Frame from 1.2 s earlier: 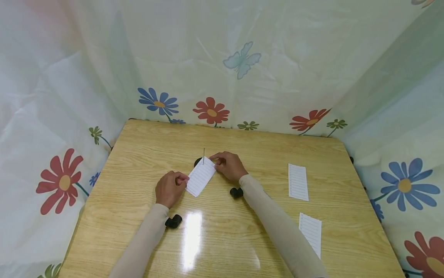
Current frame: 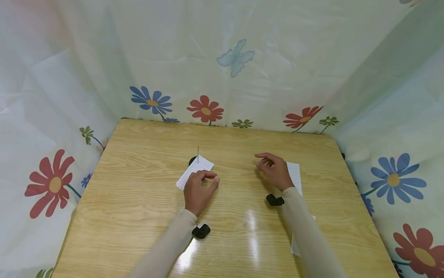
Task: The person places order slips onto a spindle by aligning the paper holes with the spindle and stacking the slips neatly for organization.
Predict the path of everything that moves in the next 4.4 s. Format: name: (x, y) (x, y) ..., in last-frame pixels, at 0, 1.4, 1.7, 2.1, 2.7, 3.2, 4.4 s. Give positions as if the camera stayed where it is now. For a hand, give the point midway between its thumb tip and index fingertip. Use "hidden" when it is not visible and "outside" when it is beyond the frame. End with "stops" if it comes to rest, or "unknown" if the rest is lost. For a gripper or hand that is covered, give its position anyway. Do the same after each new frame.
left hand: (228, 177) (270, 180) (277, 182) (287, 184) (299, 188) stops
right hand: (266, 160) (294, 163) (298, 164) (302, 165) (308, 165) (306, 166) (312, 168)

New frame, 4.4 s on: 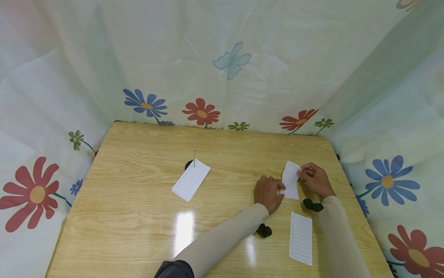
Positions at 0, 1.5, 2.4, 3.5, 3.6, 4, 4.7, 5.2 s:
white lined order slip: (291, 181) (289, 181) (282, 178) (271, 176) (270, 176) (266, 175) (255, 172) (247, 170)
left hand: (294, 191) (285, 188) (276, 184) (265, 182) (264, 182) (260, 181) (249, 179) (239, 178)
right hand: (308, 170) (310, 170) (303, 168) (293, 166) (292, 166) (287, 165) (276, 161) (268, 159)

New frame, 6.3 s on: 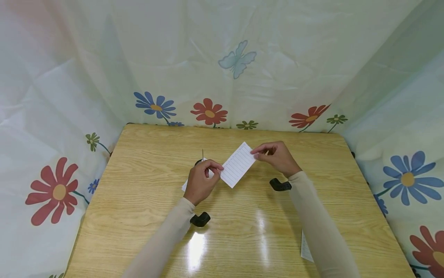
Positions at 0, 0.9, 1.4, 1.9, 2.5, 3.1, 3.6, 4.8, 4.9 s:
white lined order slip: (237, 164) (227, 162) (216, 161) (208, 161) (197, 162) (194, 164) (194, 166) (197, 171) (196, 172)
left hand: (231, 171) (219, 170) (209, 168) (201, 168) (190, 169) (187, 169) (188, 171) (191, 177) (191, 178)
right hand: (263, 154) (248, 148) (237, 146) (230, 146) (218, 147) (215, 148) (215, 149) (217, 155) (217, 156)

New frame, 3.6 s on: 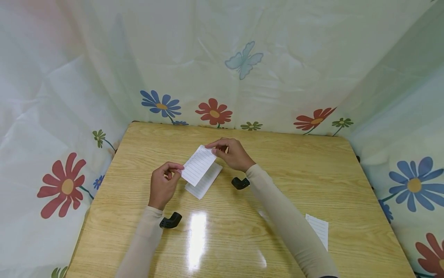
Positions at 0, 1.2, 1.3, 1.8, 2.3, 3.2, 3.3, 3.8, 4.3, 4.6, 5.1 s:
white lined order slip: (198, 165) (201, 171) (200, 171) (202, 175) (204, 177) stops
left hand: (192, 170) (195, 176) (195, 177) (197, 179) (198, 182) (199, 183) (198, 184) (209, 183) (230, 190) (241, 196) (259, 207)
right hand: (219, 149) (221, 155) (221, 156) (222, 160) (223, 163) (227, 164) (229, 164) (241, 160) (258, 162) (273, 165) (291, 178)

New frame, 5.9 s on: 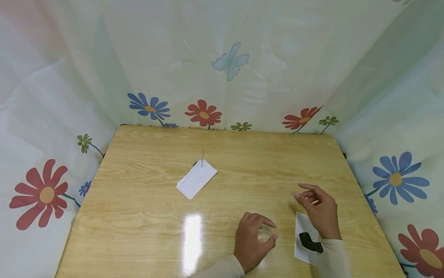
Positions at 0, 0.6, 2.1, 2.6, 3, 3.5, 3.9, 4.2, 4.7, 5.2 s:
white lined order slip: (305, 234) (305, 234) (306, 235) (306, 235) (305, 236) (303, 236) (300, 236) (298, 233) (290, 225) (282, 218)
left hand: (286, 231) (303, 246) (311, 251) (309, 249) (311, 252) (310, 251) (309, 249) (308, 245) (296, 232) (286, 220)
right hand: (306, 190) (323, 199) (323, 216) (323, 217) (324, 217) (329, 216) (331, 216) (330, 213) (325, 211) (318, 207)

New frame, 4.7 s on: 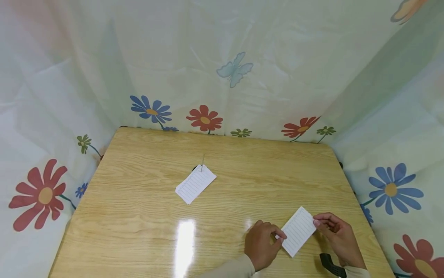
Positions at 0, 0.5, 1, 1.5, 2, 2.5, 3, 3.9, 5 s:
white lined order slip: (297, 231) (289, 224) (280, 217) (269, 211) (262, 206) (255, 199) (244, 192) (225, 180) (206, 170)
left hand: (294, 238) (284, 226) (274, 219) (264, 213) (256, 209) (247, 203) (238, 196) (218, 187) (199, 176)
right hand: (323, 218) (316, 214) (306, 207) (296, 203) (290, 197) (281, 190) (271, 184) (252, 172) (232, 159)

